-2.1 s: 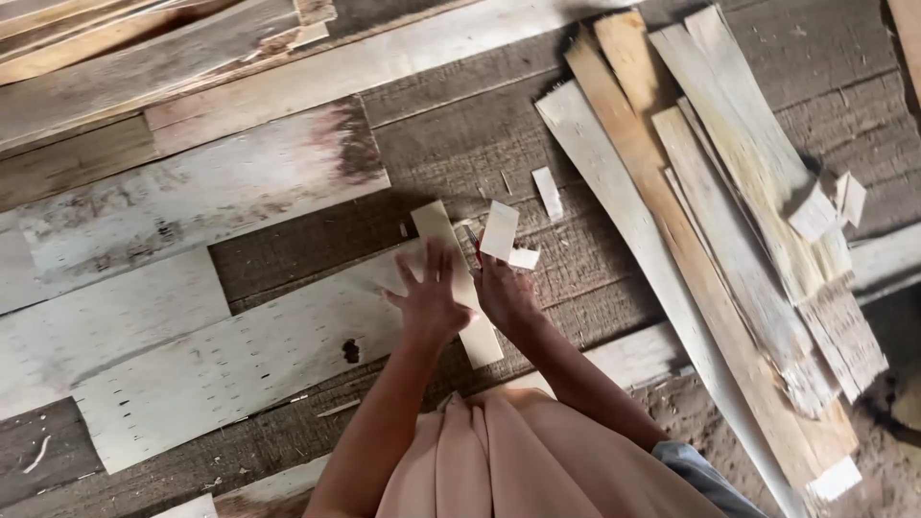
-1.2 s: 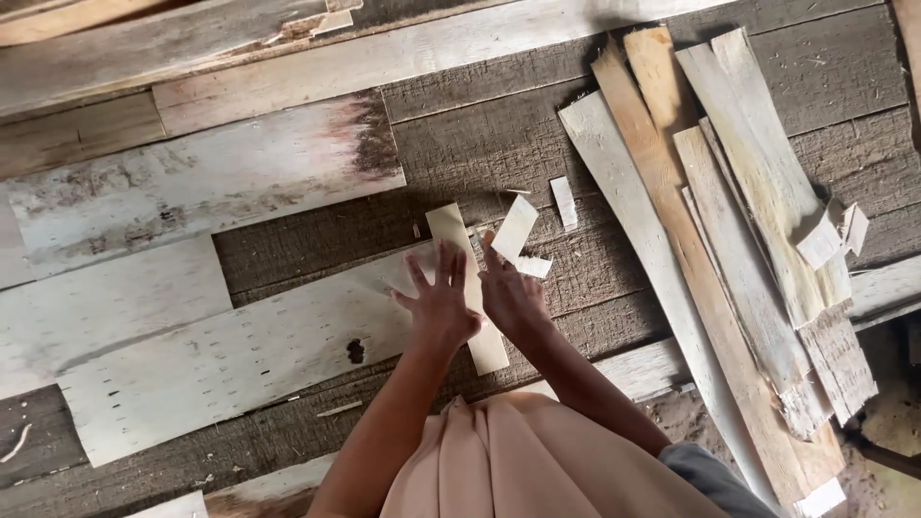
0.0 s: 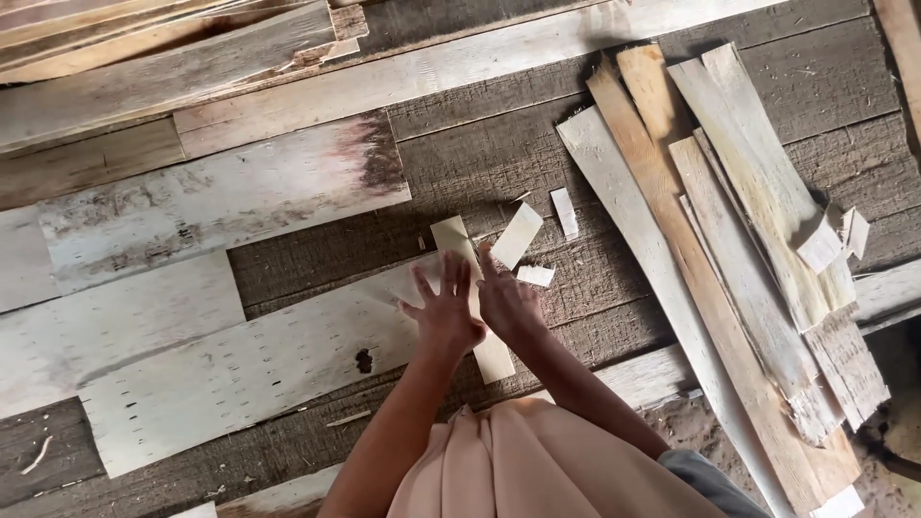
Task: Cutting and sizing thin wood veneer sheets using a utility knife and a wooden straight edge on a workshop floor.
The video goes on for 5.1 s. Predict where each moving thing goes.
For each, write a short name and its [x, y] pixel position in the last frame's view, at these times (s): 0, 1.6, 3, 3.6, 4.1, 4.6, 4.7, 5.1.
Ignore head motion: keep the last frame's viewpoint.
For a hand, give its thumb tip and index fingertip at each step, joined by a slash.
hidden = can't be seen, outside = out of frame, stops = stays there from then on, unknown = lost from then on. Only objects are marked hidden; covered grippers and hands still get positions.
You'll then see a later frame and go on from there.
wide pale veneer sheet with knot hole: [271, 363] [271, 363] [285, 359] [281, 378] [174, 439] [211, 474] [207, 478] [101, 483]
wooden straight edge: [473, 299] [470, 294] [481, 303] [489, 365] stops
red utility knife: [482, 259] [466, 221] [564, 351] stops
left hand: [471, 328]/[466, 266] [480, 325]/[468, 261] [441, 354]/[443, 338] [405, 399]/[403, 383] [367, 432]/[353, 411] [274, 504]/[302, 474] [264, 511]/[295, 488] [134, 517]/[170, 505]
right hand: [478, 282]/[485, 248] [489, 225]/[497, 221] [483, 338]/[500, 297] [421, 334]/[405, 287] [387, 357]/[380, 336] [383, 381]/[368, 360] [380, 382]/[364, 361] [329, 382]/[334, 357]

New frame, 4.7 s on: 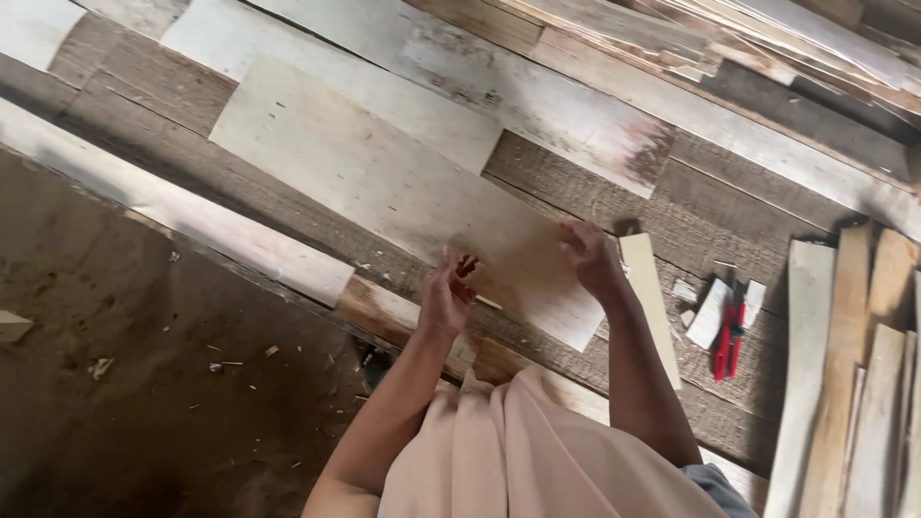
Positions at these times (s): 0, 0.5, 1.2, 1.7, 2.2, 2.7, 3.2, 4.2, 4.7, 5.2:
wide pale veneer sheet with knot hole: [410, 201] [328, 148] [320, 143] [317, 148] [302, 140] [290, 143] [293, 147] [282, 158] [272, 157] [266, 156]
left hand: [450, 243]/[468, 252] [353, 179]/[364, 198] [361, 194]/[349, 167] [356, 219]/[361, 167] [343, 205]/[350, 170] [320, 188]/[327, 159] [310, 184]/[313, 155] [257, 157]/[254, 127] [228, 147]/[215, 108] [217, 144]/[209, 105]
right hand: [559, 248]/[560, 227] [505, 227]/[516, 218] [471, 206]/[490, 200] [480, 213]/[506, 206] [472, 221]/[495, 209] [360, 195]/[360, 184] [332, 194]/[339, 185] [303, 196]/[316, 190] [309, 196]/[327, 203] [304, 194]/[314, 201]

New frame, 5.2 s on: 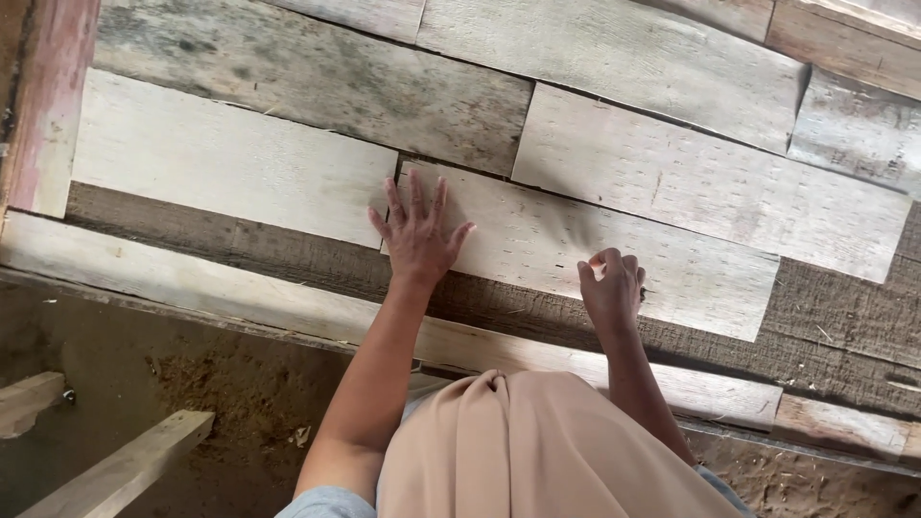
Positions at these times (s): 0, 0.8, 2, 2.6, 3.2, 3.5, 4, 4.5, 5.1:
wide pale veneer sheet with knot hole: [578, 250] [566, 226] [575, 235] [569, 233] [570, 233] [571, 233] [566, 240] [568, 250] [563, 242]
left hand: [469, 226]/[443, 179] [456, 203]/[433, 161] [471, 212]/[442, 172] [470, 215]/[441, 174] [468, 218]/[440, 178] [469, 219]/[442, 178] [459, 220]/[448, 175] [480, 232]/[464, 179] [458, 216]/[450, 180]
right hand: [584, 264]/[595, 268] [638, 240]/[632, 254] [477, 265]/[486, 216] [478, 263]/[485, 220] [477, 262]/[485, 223] [477, 260]/[486, 225] [502, 215]/[514, 195] [503, 210]/[521, 178] [503, 202]/[519, 170]

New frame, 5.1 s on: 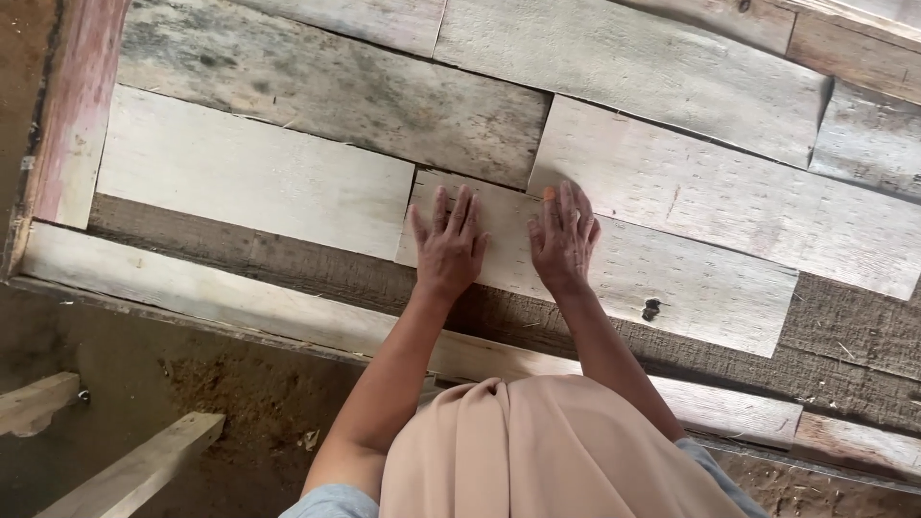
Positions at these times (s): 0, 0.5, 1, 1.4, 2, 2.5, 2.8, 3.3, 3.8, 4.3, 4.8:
wide pale veneer sheet with knot hole: [594, 262] [593, 260] [587, 255] [572, 242] [585, 203] stops
left hand: [486, 232]/[479, 196] [488, 233]/[480, 194] [481, 227]/[479, 186] [580, 251]/[582, 209] [671, 279]/[671, 241] [698, 267]/[693, 247] [699, 287]/[695, 252] [844, 375]/[860, 351] outside outside/[913, 281] outside
right hand: [531, 219]/[548, 187] [532, 216]/[547, 186] [549, 246]/[557, 225] [658, 259]/[672, 240] [720, 266]/[748, 254] [719, 265]/[738, 254] [756, 290]/[769, 276] [841, 369]/[861, 357] outside [885, 310]/[903, 296] outside

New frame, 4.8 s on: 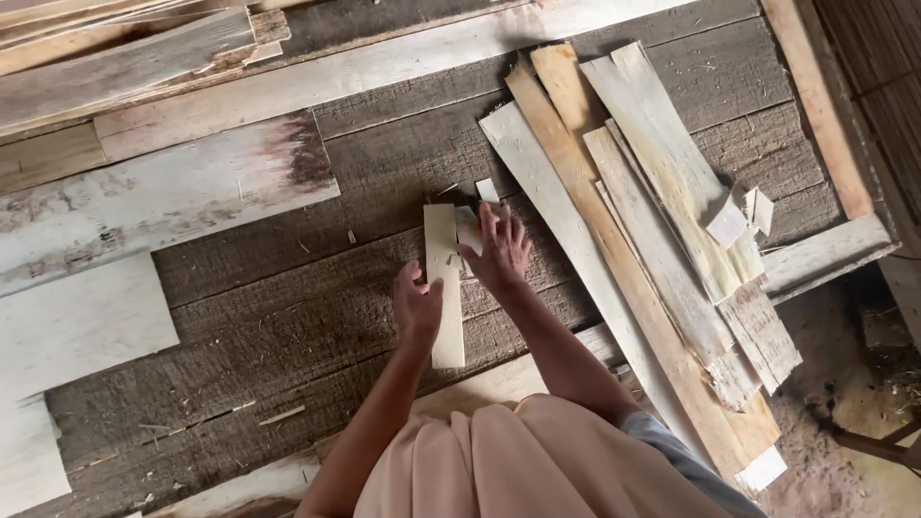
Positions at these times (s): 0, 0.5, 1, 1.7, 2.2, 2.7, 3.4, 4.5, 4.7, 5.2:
wooden straight edge: [445, 285] [448, 281] [429, 270] [420, 277] [429, 296] [526, 298] [621, 289] [634, 284] [552, 289] [535, 260]
red utility knife: hidden hidden hidden [500, 334] [505, 321] [600, 322] hidden hidden [749, 312] [762, 315]
long white veneer strip: [604, 285] [604, 285] [604, 285] [604, 285] [604, 285] [604, 285] [604, 285] [604, 285] [600, 282] [630, 238]
stack of veneer strips: [662, 248] [662, 248] [662, 248] [662, 248] [662, 248] [662, 248] [662, 248] [662, 248] [662, 248] [672, 222]
rectangular veneer offcut: [468, 230] [467, 217] [473, 207] [468, 270] [484, 256] [540, 249] [731, 210] [700, 213] stops
small veneer scrap: [483, 254] [483, 254] [483, 254] [443, 278] [443, 273] [557, 260] hidden hidden hidden hidden
left hand: [437, 283]/[415, 265] [447, 282]/[430, 269] [415, 260]/[410, 250] [438, 266]/[433, 259] [444, 273]/[438, 274] [536, 274]/[532, 270] [616, 260]/[619, 253] [627, 254]/[614, 219] [556, 269]/[537, 243] [611, 254]/[603, 247]
right hand: [459, 247]/[485, 205] [475, 242]/[479, 212] [474, 228]/[489, 205] [475, 290]/[480, 268] [483, 279]/[492, 258] [533, 280]/[544, 271] [779, 214]/[795, 193] [703, 240]/[709, 234] [611, 290]/[629, 255] [642, 279]/[644, 260]

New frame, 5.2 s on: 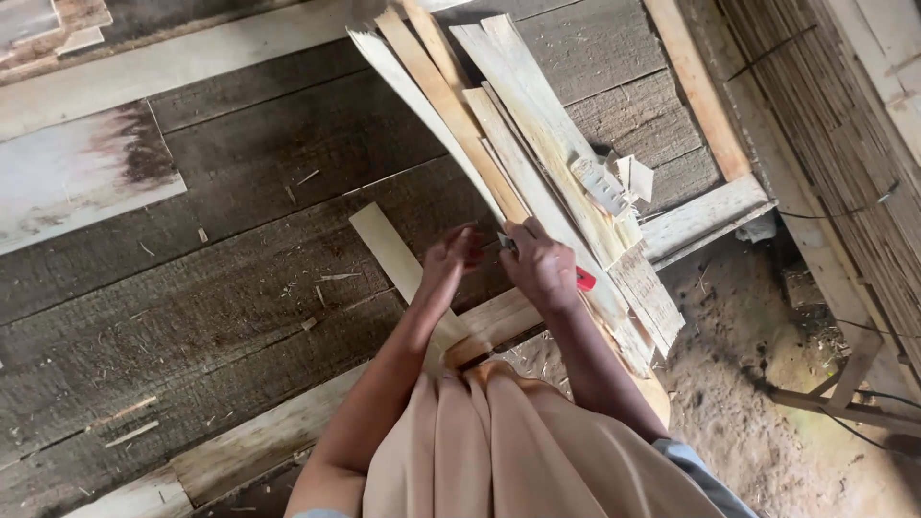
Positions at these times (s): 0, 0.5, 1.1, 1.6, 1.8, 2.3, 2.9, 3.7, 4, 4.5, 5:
red utility knife: [578, 276] [554, 303] hidden hidden hidden hidden hidden hidden hidden hidden hidden
long white veneer strip: [489, 213] [388, 245] [409, 259] [470, 232] stops
stack of veneer strips: [547, 194] [536, 205] [536, 205] [552, 199] [571, 179] [601, 123] [552, 163] [578, 152] [591, 100] [653, 114] [666, 152]
left hand: [467, 231]/[470, 225] [380, 238]/[371, 240] [481, 242]/[444, 226] [540, 222]/[513, 224] [554, 217]/[539, 219] [614, 190]/[586, 200] [552, 213]/[534, 229] [582, 203]/[566, 202] [604, 188]/[609, 177] [652, 165]/[612, 170] [547, 299]/[543, 304]
right hand: [505, 253]/[506, 234] [484, 255]/[499, 232] [568, 228]/[582, 215] [619, 200]/[656, 189] [643, 189]/[674, 179] [678, 178]/[697, 159] [636, 188]/[666, 187] [638, 185]/[666, 195] [660, 162]/[687, 168] [702, 170]/[749, 161] [536, 255]/[536, 253]

